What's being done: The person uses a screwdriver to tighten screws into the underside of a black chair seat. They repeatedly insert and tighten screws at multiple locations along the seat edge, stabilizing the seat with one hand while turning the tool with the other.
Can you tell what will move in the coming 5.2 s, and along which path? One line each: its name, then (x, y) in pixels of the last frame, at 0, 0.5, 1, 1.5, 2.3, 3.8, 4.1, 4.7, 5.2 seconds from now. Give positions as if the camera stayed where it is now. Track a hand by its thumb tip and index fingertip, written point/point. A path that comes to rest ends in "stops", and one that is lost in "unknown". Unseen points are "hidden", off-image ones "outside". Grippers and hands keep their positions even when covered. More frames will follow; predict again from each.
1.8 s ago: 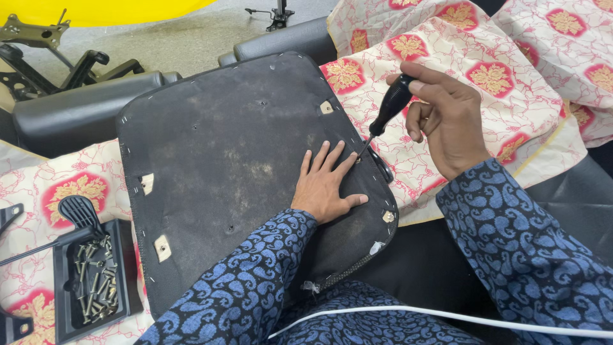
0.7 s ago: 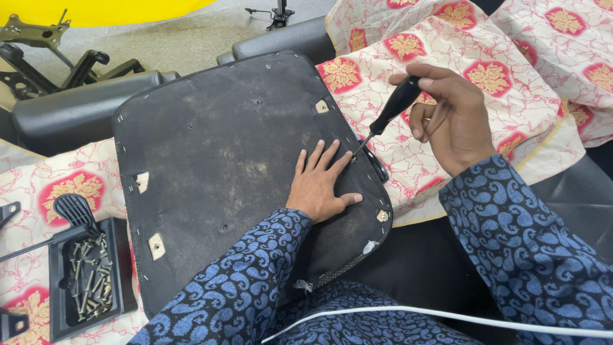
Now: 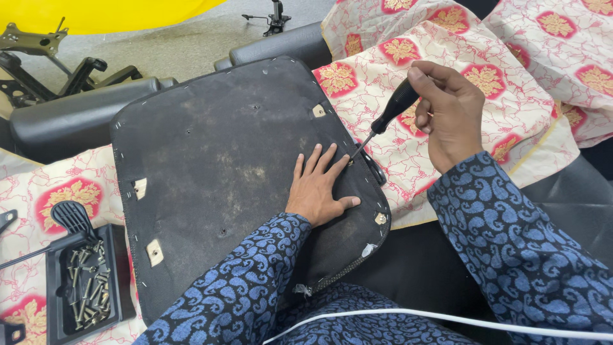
right hand: (414, 72)/(413, 68) (412, 71)/(408, 63) (409, 70)/(406, 61) (414, 72)/(409, 65) (406, 82)/(392, 65) (410, 68)/(399, 66) (396, 75)/(395, 65) (422, 80)/(406, 68) (410, 82)/(401, 67)

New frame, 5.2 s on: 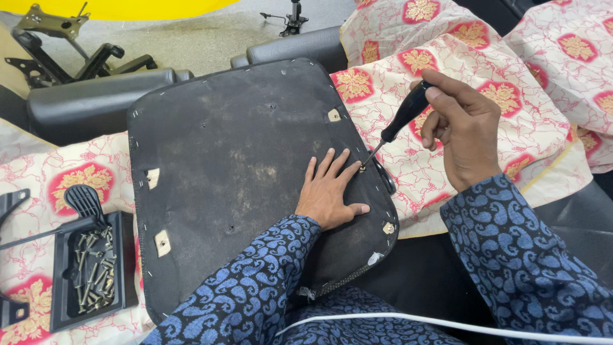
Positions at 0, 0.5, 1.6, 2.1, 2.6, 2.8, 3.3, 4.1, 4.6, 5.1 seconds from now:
right hand: (433, 96)/(424, 79) (438, 99)/(427, 85) (444, 97)/(427, 92) (439, 86)/(422, 87) (436, 85)/(430, 88) (428, 95)/(426, 87) (422, 94)/(417, 81) (427, 86)/(423, 76) (429, 88)/(426, 80) (426, 95)/(424, 87)

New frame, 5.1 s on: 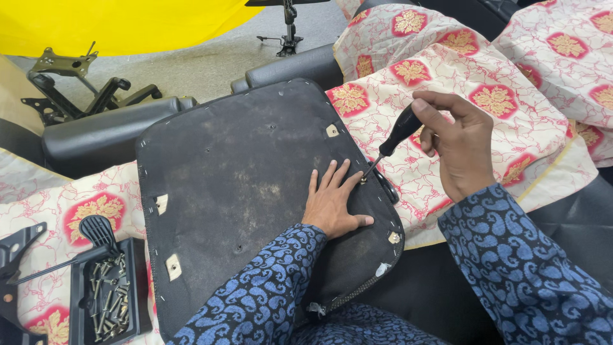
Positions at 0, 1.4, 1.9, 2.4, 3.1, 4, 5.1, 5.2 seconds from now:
right hand: (418, 107)/(416, 99) (407, 109)/(396, 102) (405, 106)/(402, 93) (410, 103)/(406, 93) (409, 112)/(400, 95) (418, 105)/(412, 89) (413, 102)/(405, 95) (406, 103)/(404, 92)

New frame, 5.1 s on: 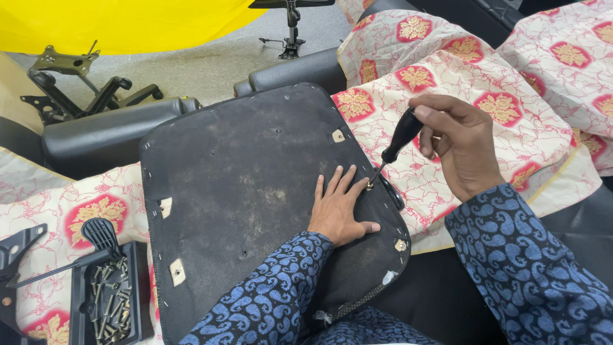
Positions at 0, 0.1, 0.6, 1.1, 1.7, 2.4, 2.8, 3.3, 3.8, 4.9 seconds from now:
right hand: (424, 112)/(415, 104) (416, 112)/(413, 101) (429, 111)/(417, 93) (423, 115)/(419, 94) (437, 113)/(422, 100) (423, 115)/(421, 99) (422, 112)/(419, 100) (422, 109)/(417, 97) (422, 109)/(410, 94) (420, 107)/(416, 91)

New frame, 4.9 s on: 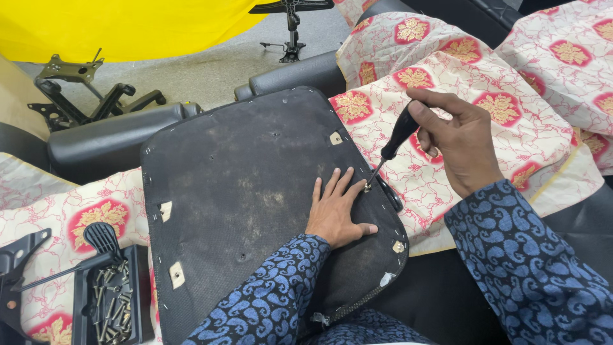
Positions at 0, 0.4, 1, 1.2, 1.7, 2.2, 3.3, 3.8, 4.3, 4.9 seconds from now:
black-handled screwdriver: (396, 143) (396, 143) (395, 145) (394, 149) (392, 147) (395, 147) (410, 155) hidden hidden hidden
left hand: (377, 234)/(362, 181) (376, 234)/(362, 181) (374, 236)/(362, 182) (374, 235)/(362, 182) (375, 235)/(363, 181) (375, 235)/(362, 181) (375, 235)/(362, 182) (373, 234)/(361, 180) (373, 234)/(353, 174) (374, 233)/(349, 168)
right hand: (412, 111)/(408, 95) (418, 114)/(414, 96) (425, 115)/(414, 98) (427, 114)/(413, 106) (412, 116)/(408, 107) (411, 113)/(412, 104) (444, 163)/(446, 164) (368, 177)/(372, 169) (365, 189)/(359, 181) (362, 188)/(361, 179)

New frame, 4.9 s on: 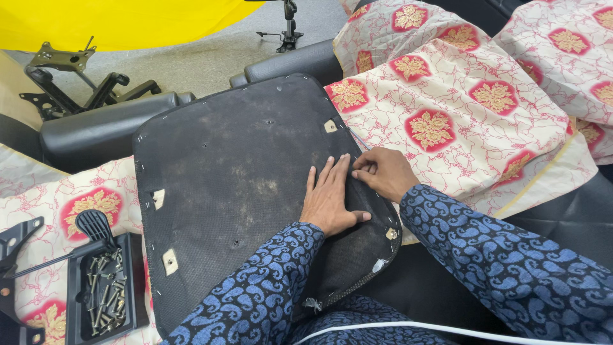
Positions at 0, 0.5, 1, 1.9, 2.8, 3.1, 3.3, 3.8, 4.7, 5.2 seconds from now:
right hand: (358, 176)/(357, 168) (358, 174)/(356, 164) (359, 176)/(356, 166) (356, 176)/(356, 166) (356, 174)/(350, 154) (360, 174)/(343, 149) stops

